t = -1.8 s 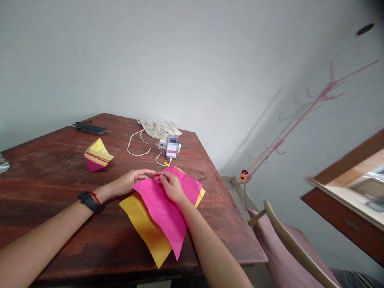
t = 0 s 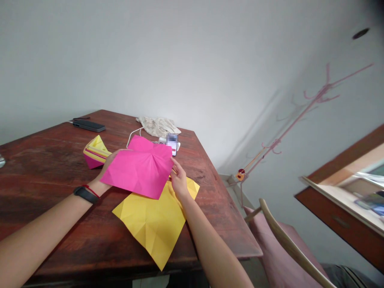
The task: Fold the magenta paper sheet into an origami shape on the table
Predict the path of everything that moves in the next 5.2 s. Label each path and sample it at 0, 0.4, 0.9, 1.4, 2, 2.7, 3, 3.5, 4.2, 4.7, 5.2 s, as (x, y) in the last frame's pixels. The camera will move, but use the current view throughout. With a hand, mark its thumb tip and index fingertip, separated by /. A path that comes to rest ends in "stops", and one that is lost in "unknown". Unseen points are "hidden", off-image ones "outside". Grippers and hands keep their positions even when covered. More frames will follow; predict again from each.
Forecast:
magenta paper sheet: (142, 167) (150, 168) (152, 152) (151, 162) (157, 165) (149, 160) (154, 164) (142, 154) (150, 155) (150, 160) (151, 160)
left hand: (128, 156)/(128, 152) (133, 152)/(137, 149) (132, 157)/(135, 156) (136, 163)/(134, 145) (147, 169)/(148, 165) (140, 163)/(137, 160) (149, 173)/(145, 171) (141, 163)/(136, 160) (149, 169)/(146, 165) (154, 177)/(151, 169) (154, 176)/(151, 168)
right hand: (169, 171)/(171, 158) (172, 168)/(175, 160) (177, 167)/(176, 165) (166, 169)/(163, 171) (161, 174)/(160, 181) (164, 169)/(168, 167) (168, 169)/(170, 166) (162, 177)/(161, 161) (159, 172)/(160, 173) (162, 169)/(171, 169) (165, 167)/(174, 159)

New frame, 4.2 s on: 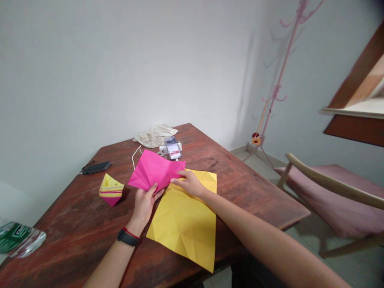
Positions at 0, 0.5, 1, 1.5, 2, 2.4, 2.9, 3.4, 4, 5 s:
magenta paper sheet: (155, 171) (156, 175) (158, 175) (160, 175) (161, 172) (159, 172) (163, 172) (159, 174) (161, 173) (163, 176)
left hand: (160, 185)/(156, 181) (167, 189)/(163, 183) (167, 188)/(162, 181) (165, 185)/(162, 180) (170, 188)/(167, 184) (167, 188)/(166, 186) (166, 185)/(167, 186) (165, 186)/(165, 186) (168, 187)/(168, 191) (171, 191)/(174, 203)
right hand: (170, 182)/(172, 182) (171, 179)/(181, 173) (172, 176)/(178, 164) (171, 176)/(172, 186) (172, 174)/(174, 185) (175, 171)/(174, 183) (178, 169)/(175, 185) (171, 177)/(172, 185) (171, 177)/(172, 178) (171, 176)/(175, 186)

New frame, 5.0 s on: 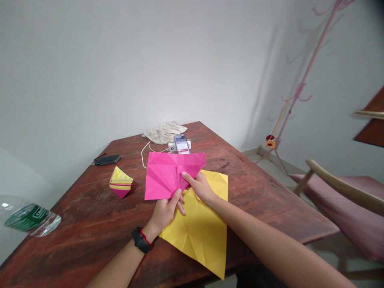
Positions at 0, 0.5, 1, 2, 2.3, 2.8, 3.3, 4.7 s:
magenta paper sheet: (172, 173) (178, 167) (178, 170) (174, 177) (172, 180) (169, 178) (168, 184) (171, 179)
left hand: (180, 189)/(182, 201) (180, 192)/(182, 197) (174, 190)/(175, 179) (172, 186)/(156, 173) (165, 182)/(154, 171) (168, 181)/(170, 177) (166, 180)/(164, 182) (175, 186)/(174, 187)
right hand: (181, 174)/(184, 184) (180, 175)/(183, 181) (184, 171)/(184, 173) (175, 189)/(175, 181) (173, 194)/(171, 187) (173, 191)/(173, 186) (179, 188)/(175, 183) (179, 182)/(186, 188)

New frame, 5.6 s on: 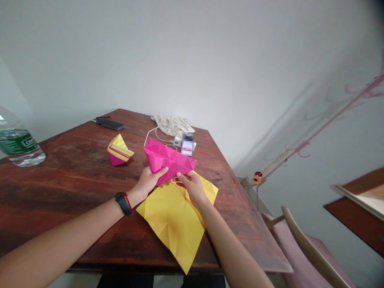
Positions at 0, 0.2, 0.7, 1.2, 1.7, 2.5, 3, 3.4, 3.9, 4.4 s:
magenta paper sheet: (168, 162) (167, 161) (168, 161) (170, 161) (170, 162) (184, 159) (178, 158) (178, 158) (176, 159) (173, 156)
left hand: (171, 168)/(167, 169) (171, 168)/(167, 170) (172, 169)/(168, 170) (173, 174)/(170, 174) (175, 175)/(170, 176) (175, 180)/(175, 170) (176, 179)/(174, 176) (176, 177)/(174, 176) (176, 177)/(173, 177) (175, 174)/(170, 179)
right hand: (178, 173)/(176, 175) (179, 171)/(178, 177) (184, 169)/(180, 176) (168, 182)/(169, 185) (170, 179)/(171, 181) (175, 176)/(176, 175) (174, 175)/(174, 175) (174, 174)/(174, 175) (171, 177)/(172, 177) (170, 179)/(168, 185)

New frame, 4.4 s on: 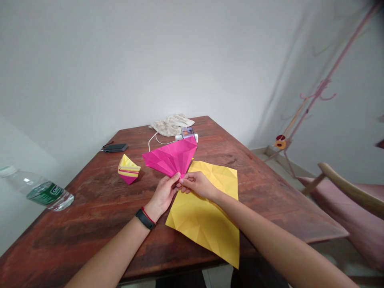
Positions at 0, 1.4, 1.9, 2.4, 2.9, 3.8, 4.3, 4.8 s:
magenta paper sheet: (174, 158) (175, 166) (175, 166) (177, 168) (188, 181) (192, 185) stops
left hand: (181, 175)/(180, 181) (181, 175)/(176, 170) (178, 174)/(175, 168) (177, 175)/(173, 170) (181, 184)/(174, 163) (184, 186)/(189, 187) (188, 192)/(191, 189) (189, 191)/(187, 193)
right hand: (178, 181)/(180, 187) (183, 173)/(182, 177) (180, 177)/(182, 184) (190, 170)/(192, 160) (192, 175)/(195, 176) (192, 176)/(191, 171) (190, 172)/(189, 175) (191, 177)/(187, 179)

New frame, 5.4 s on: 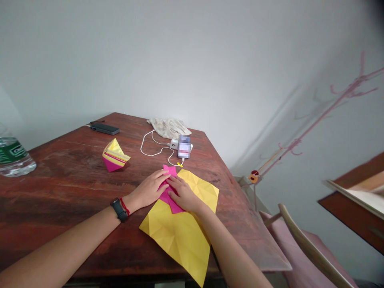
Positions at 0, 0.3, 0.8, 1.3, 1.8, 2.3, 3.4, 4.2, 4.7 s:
magenta paper sheet: (172, 190) (170, 192) (172, 192) (172, 192) (171, 190) (171, 188) (171, 168) (168, 182) (173, 187)
left hand: (167, 185)/(172, 177) (168, 189)/(169, 177) (167, 189)/(167, 176) (170, 199)/(172, 178) (161, 202)/(175, 179) (154, 196)/(177, 184) (165, 174)/(165, 176) (163, 168)/(162, 165) (171, 180)/(170, 180)
right hand: (169, 193)/(164, 180) (166, 193)/(163, 179) (171, 188)/(166, 185) (171, 186)/(166, 188) (174, 186)/(167, 186) (175, 182)/(169, 183) (191, 168)/(180, 167) (170, 185)/(169, 184) (174, 184)/(173, 177)

